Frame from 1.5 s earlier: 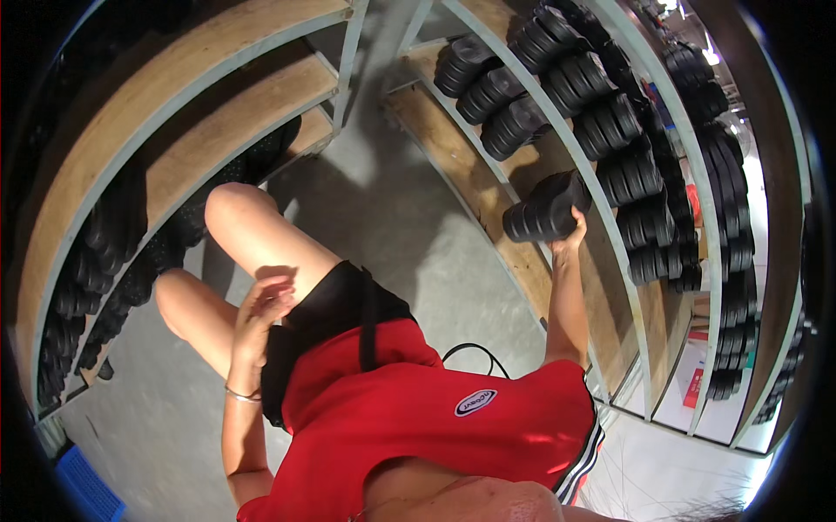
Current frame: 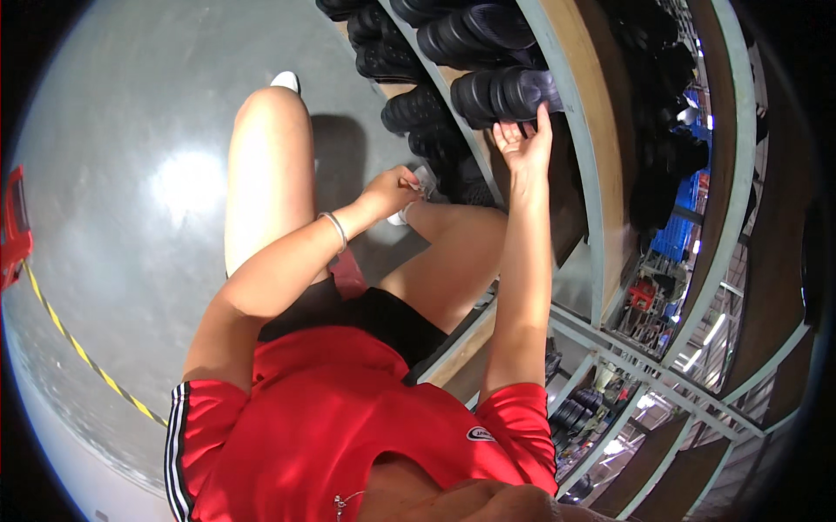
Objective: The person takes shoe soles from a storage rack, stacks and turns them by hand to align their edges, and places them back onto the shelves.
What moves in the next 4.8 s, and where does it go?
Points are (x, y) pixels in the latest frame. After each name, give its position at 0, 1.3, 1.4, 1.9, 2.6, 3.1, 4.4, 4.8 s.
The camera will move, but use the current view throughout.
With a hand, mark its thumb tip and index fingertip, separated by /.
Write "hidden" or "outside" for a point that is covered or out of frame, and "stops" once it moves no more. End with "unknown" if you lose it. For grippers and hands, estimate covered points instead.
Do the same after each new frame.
stack of black shoe soles: hidden hidden hidden hidden hidden (511, 100) (409, 160) (458, 111)
stack of black shoe soles: hidden (484, 215) (472, 223) (489, 292) (497, 262) (543, 209) (546, 204) (536, 211)
left hand: (421, 196)/(419, 187) (419, 218)/(430, 186) (413, 225)/(420, 194) (428, 310)/(428, 262) (458, 283)/(449, 244) (481, 94)/(452, 82) (350, 233)/(369, 185) (420, 132)/(433, 108)
right hand: (539, 105)/(518, 113) (527, 307)/(525, 287) (536, 317)/(534, 297) (500, 257)/(514, 246) (457, 292)/(492, 263) (542, 213)/(533, 210) (578, 225)/(579, 218) (588, 235)/(587, 229)

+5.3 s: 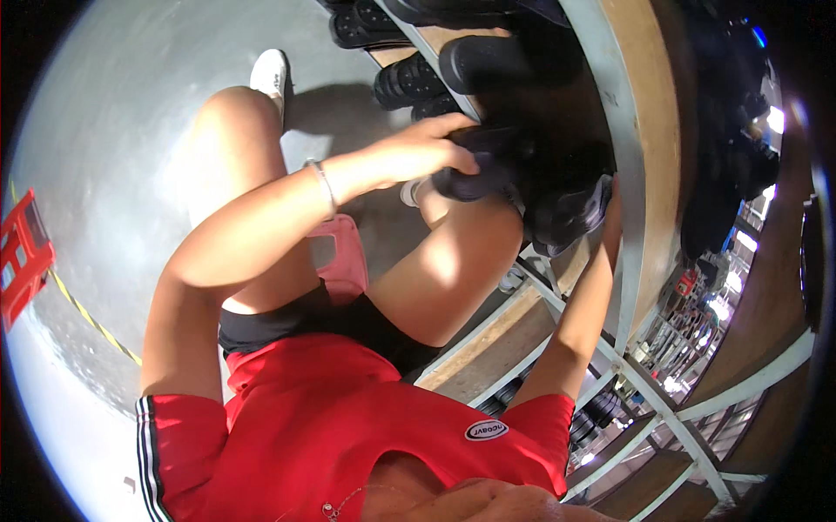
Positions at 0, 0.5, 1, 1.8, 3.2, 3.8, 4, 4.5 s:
stack of black shoe soles: (490, 162) (494, 161) (489, 129) (498, 149) (457, 207) (432, 220) (433, 221) (421, 229)
left hand: (472, 170)/(483, 140) (475, 175)/(470, 134) (478, 129)/(457, 101) (473, 116)/(459, 104) (460, 170)/(464, 179) (446, 199)/(445, 176) stops
right hand: (609, 188)/(622, 186) (532, 27)/(511, 36) (515, 2)/(513, 11) (581, 92)/(579, 91) (521, 179)/(535, 161) outside outside (486, 11)/(481, 21)

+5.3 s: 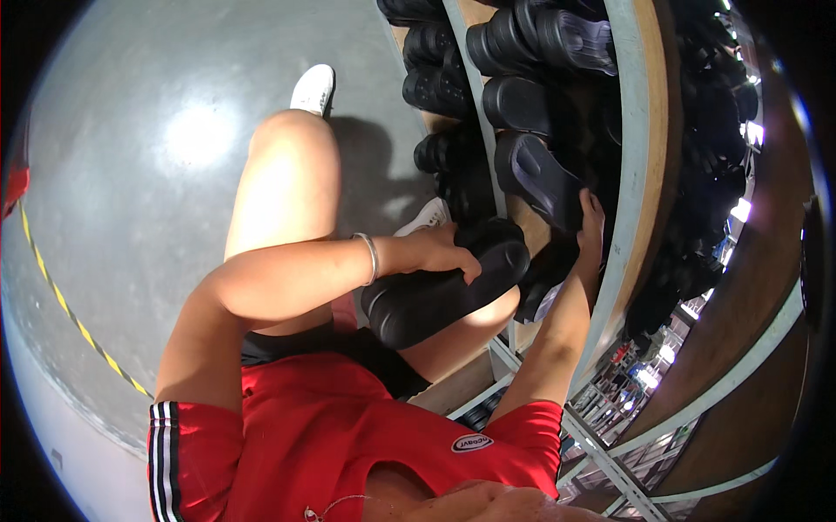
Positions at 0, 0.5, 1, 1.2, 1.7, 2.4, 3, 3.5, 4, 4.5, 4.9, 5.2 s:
stack of black shoe soles: (444, 287) (446, 285) (449, 283) (449, 284) (471, 302) (376, 351) (418, 373) (439, 381) (435, 382) (421, 367) (425, 390) (469, 353)
left hand: (470, 276)/(456, 246) (475, 274)/(459, 247) (471, 272)/(453, 239) (475, 273)/(457, 241) (454, 288)/(463, 257) (348, 327)/(375, 328) (363, 403)/(382, 342) (362, 417)/(379, 356) (384, 434)/(399, 365) (359, 389)/(393, 341) (370, 402)/(413, 364) (406, 426)/(437, 346)
right hand: (580, 196)/(585, 191) (548, 116)/(584, 129) (559, 120)/(578, 135) (610, 130)/(604, 127) (557, 282)/(571, 270) (402, 382)/(404, 346) (426, 421)/(477, 356) (427, 439)/(506, 384) (427, 417)/(486, 357) (419, 435)/(448, 359) (437, 423)/(479, 367) (453, 366)/(435, 323)

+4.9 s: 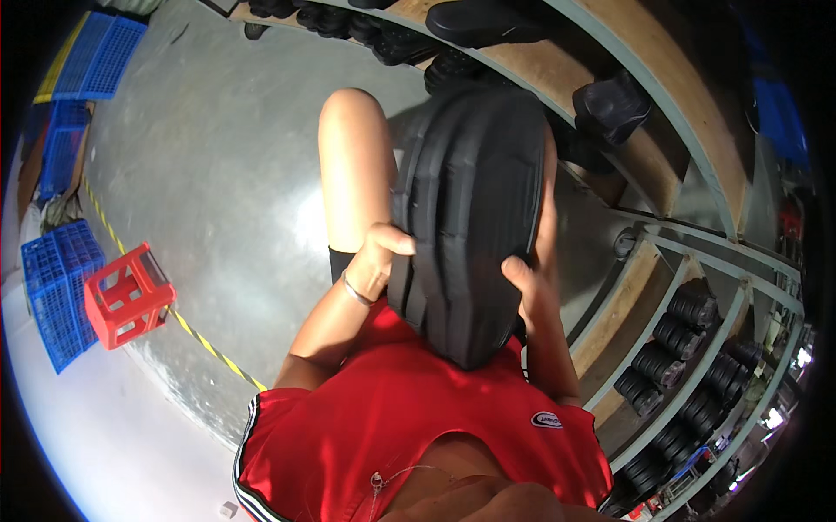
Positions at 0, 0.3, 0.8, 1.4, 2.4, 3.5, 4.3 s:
stack of black shoe soles: (468, 219) (509, 168) (452, 186) (446, 187) (482, 191) (438, 187) (481, 180)
left hand: (400, 243)/(443, 198) (479, 285)/(431, 154) (433, 241)/(442, 151) (357, 167)/(343, 125) (492, 199)/(461, 93) (408, 171)/(445, 131) (468, 152)/(451, 138)
right hand: (502, 258)/(543, 185) (519, 203)/(482, 173) (521, 230)/(540, 159) (514, 209)/(541, 156) (460, 221)/(525, 170) (443, 239)/(492, 93) (511, 158)/(497, 141)

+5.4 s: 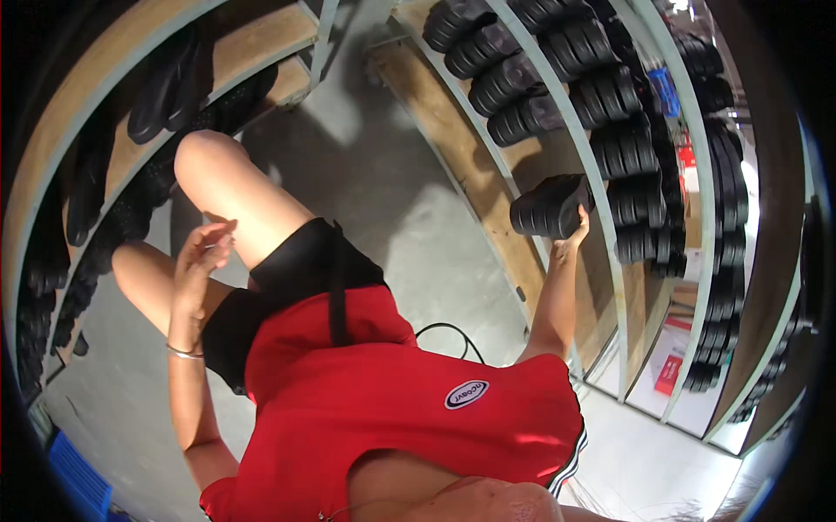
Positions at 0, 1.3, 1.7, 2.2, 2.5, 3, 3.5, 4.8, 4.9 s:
stack of black shoe soles: (550, 207) hidden hidden hidden hidden hidden hidden (453, 201) (453, 201)
stack of black shoe soles: (170, 89) (166, 88) (130, 165) (159, 253) (143, 309) (168, 337) (169, 302) (150, 315) (147, 317)
left hand: (225, 243)/(226, 229) (132, 262)/(129, 261) (95, 217)/(98, 225) (228, 302)/(192, 306) (166, 344)/(160, 306) (176, 360)/(179, 326) (177, 351)/(171, 322) (167, 349)/(146, 311) (173, 335)/(175, 295)
right hand: (579, 206)/(569, 196) (180, 64)/(179, 76) (169, 111)/(159, 134) (200, 234)/(198, 225) (169, 280)/(162, 294) (229, 298)/(206, 285) (236, 290)/(196, 272) (222, 337)/(163, 294) (182, 331)/(139, 270)

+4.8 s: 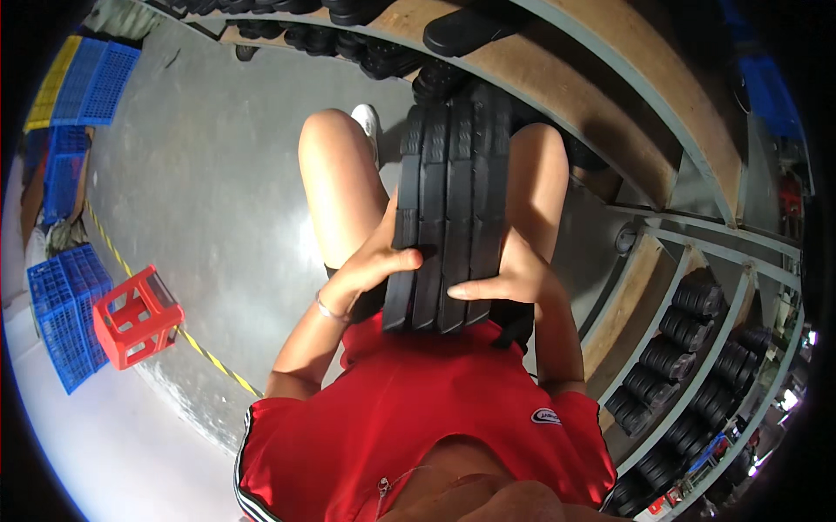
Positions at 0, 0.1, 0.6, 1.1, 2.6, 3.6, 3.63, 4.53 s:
stack of black shoe soles: (448, 215) (444, 212) (471, 207) (456, 216) (443, 195) (458, 209) (457, 209) (455, 235)
left hand: (414, 245)/(414, 181) (414, 233)/(435, 204) (391, 215)/(434, 193) (409, 248)/(436, 204) (389, 226)/(362, 158) (398, 222)/(385, 165) (402, 225)/(392, 165) (458, 296)/(431, 192)
right hand: (462, 306)/(452, 206) (467, 276)/(478, 176) (514, 300)/(505, 201) (500, 269)/(486, 223) (501, 219)/(511, 145) (565, 194)/(566, 163) (567, 194)/(574, 163) (468, 255)/(492, 163)

